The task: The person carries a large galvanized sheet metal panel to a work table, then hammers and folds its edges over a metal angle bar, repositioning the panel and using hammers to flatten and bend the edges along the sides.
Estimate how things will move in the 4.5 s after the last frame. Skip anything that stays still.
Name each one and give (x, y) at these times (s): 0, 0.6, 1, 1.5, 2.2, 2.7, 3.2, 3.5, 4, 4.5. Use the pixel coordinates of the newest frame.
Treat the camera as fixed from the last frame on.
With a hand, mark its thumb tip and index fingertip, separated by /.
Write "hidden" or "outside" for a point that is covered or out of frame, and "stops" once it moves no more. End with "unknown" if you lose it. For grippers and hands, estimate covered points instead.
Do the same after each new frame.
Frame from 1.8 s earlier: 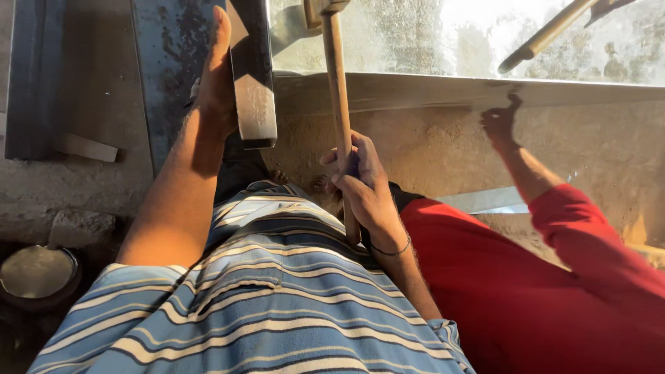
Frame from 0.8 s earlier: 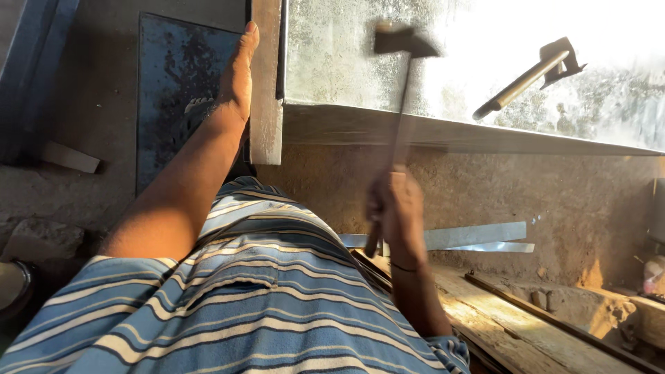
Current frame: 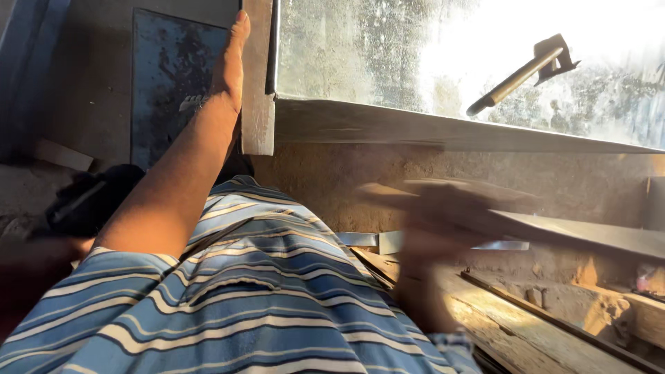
wooden-handled hammer: (530, 229) (333, 119) (494, 163) (404, 127) (480, 5) outside (343, 30) outside (380, 9) (379, 8)
short steel channel bar: (259, 77) (247, 51) (246, 22) outside outside outside outside outside outside outside
left hand: (239, 24)/(250, 18) outside outside outside outside outside outside outside outside outside
right hand: (501, 241)/(488, 203) (347, 156)/(344, 173) (488, 145)/(462, 142) (421, 117)/(401, 133) (467, 79)/(452, 93) (469, 49)/(432, 65) (331, 58)/(325, 86) (362, 21)/(374, 55) (349, 22)/(364, 63) (349, 22)/(364, 63)

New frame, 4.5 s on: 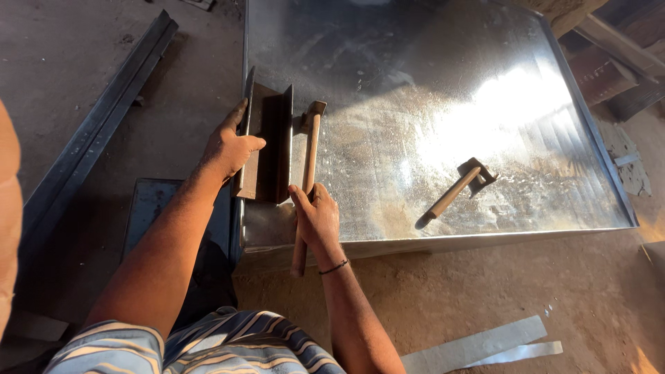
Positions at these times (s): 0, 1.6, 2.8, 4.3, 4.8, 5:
wooden-handled hammer: (309, 179) (304, 177) (304, 177) (410, 186) (354, 182) (326, 184)
short steel channel bar: (265, 140) (309, 257) (266, 162) (205, 157) (178, 113) (181, 112)
large galvanized sheet metal box: (421, 123) (421, 123) (360, 90) (353, 79) stops
left hand: (259, 144)/(243, 102) outside/(272, 299) (268, 155)/(241, 137) (233, 152)/(230, 162) (225, 135)/(222, 146) (224, 135)/(221, 146)

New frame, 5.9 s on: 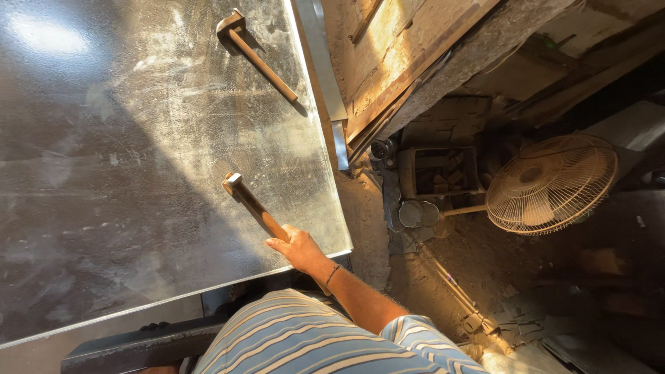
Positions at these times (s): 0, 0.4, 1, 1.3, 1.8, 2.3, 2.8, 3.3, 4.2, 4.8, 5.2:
wooden-handled hammer: (270, 223) (271, 225) (280, 216) (292, 249) (392, 75) (396, 60) (368, 62) (351, 60) (283, 35) (258, 269) (313, 86)
short steel channel bar: (140, 347) (152, 343) (215, 337) (227, 296) (245, 282) (234, 284) (215, 289) (201, 294) (158, 311) (142, 322) (127, 325)
left hand: (149, 309)/(162, 307) (139, 321)/(154, 315) (189, 329)/(204, 315) (197, 291)/(210, 273) (206, 291)/(213, 270) (192, 296)/(200, 271) (175, 311)/(185, 283) (187, 312)/(167, 303) (103, 349)/(116, 312) (86, 359)/(103, 321) (73, 366)/(88, 329)
right hand: (267, 242)/(278, 236) (266, 240)/(275, 236) (292, 239)/(299, 235) (316, 255)/(321, 251) (389, 89)/(379, 122) (383, 83)/(378, 105) (358, 110)/(357, 132) (332, 110)/(336, 136) (271, 64)/(278, 99) (241, 243)/(255, 253) (240, 155)/(251, 179)

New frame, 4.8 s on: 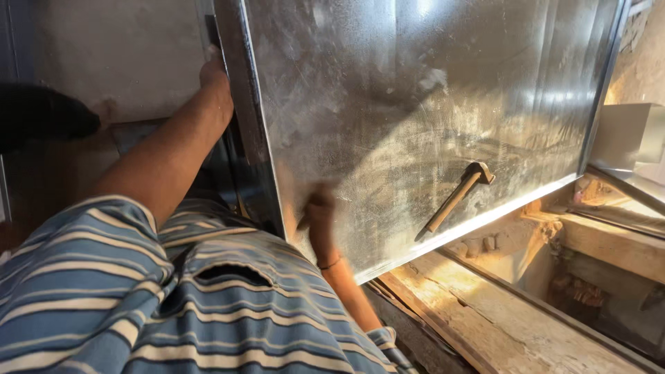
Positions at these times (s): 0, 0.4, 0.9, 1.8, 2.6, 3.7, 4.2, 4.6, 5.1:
wooden-handled hammer: (317, 203) (546, 285) (411, 196) (605, 269) outside (305, 112) (299, 76) outside (270, 57)
short steel channel bar: (237, 78) (236, 65) (231, 54) (222, 31) outside outside outside outside outside
left hand: (209, 29)/(241, 43) (204, 18)/(235, 30) (201, 5)/(235, 22) outside outside outside outside outside outside
right hand: (347, 190)/(336, 202) (468, 216)/(447, 223) (396, 177)/(379, 185) (477, 179)/(461, 188) (566, 87)/(536, 104) (298, 140)/(301, 150) (300, 108)/(297, 121) (384, 55)/(374, 65) (263, 105)/(268, 118)

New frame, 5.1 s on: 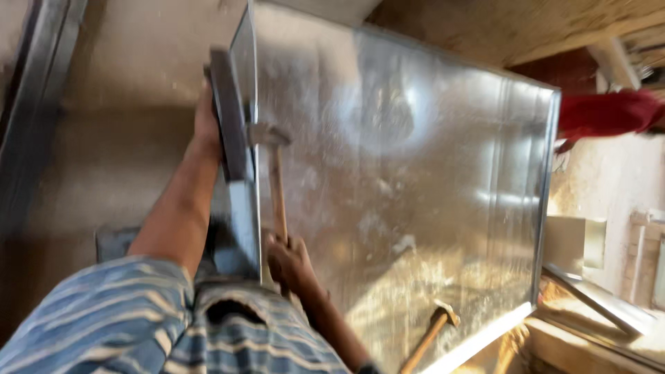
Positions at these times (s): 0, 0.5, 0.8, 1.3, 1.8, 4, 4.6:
wooden-handled hammer: (279, 203) (311, 198) (301, 194) (302, 195) (301, 198) (305, 192) (277, 189)
short steel channel bar: (229, 114) (268, 97) (268, 90) (276, 88) (275, 89) (257, 124) (230, 83)
left hand: (208, 79)/(241, 86) (247, 97)/(230, 64) (253, 92)/(240, 70) (261, 85)/(250, 68) (263, 85)/(251, 69) (248, 110)/(241, 92) (206, 48)/(244, 66)
right hand: (269, 234)/(271, 244) (289, 217)/(288, 227) (285, 204)/(283, 218) (284, 205)/(280, 219) (285, 206)/(283, 220) (281, 231)/(281, 237) (275, 217)/(276, 227)

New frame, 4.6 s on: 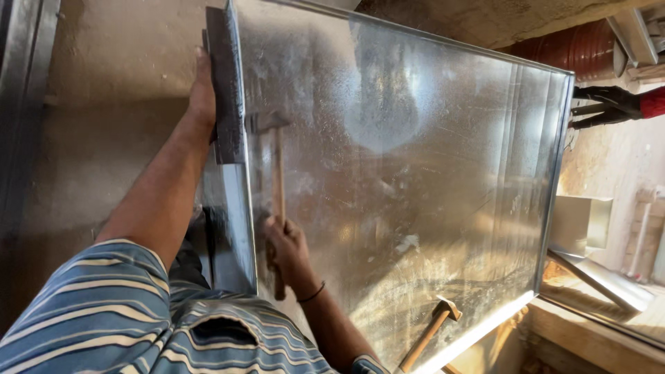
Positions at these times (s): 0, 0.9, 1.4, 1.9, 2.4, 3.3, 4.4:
wooden-handled hammer: (277, 197) (482, 228) (315, 170) (259, 116) (279, 100) (389, 60) (364, 181)
short steel channel bar: (223, 86) (225, 79) (219, 54) (215, 38) (212, 56) (217, 48) (224, 86)
left hand: (195, 50)/(238, 67) (198, 29)/(232, 41) (195, 8)/(228, 19) outside/(223, 7) (209, 27)/(224, 37) (212, 23)/(229, 31) (222, 70)/(235, 75)
right hand: (276, 226)/(277, 237) (394, 194)/(369, 186) (316, 142)/(298, 157) (269, 137)/(261, 151) (288, 124)/(284, 145) (389, 78)/(361, 101) (361, 185)/(378, 170)

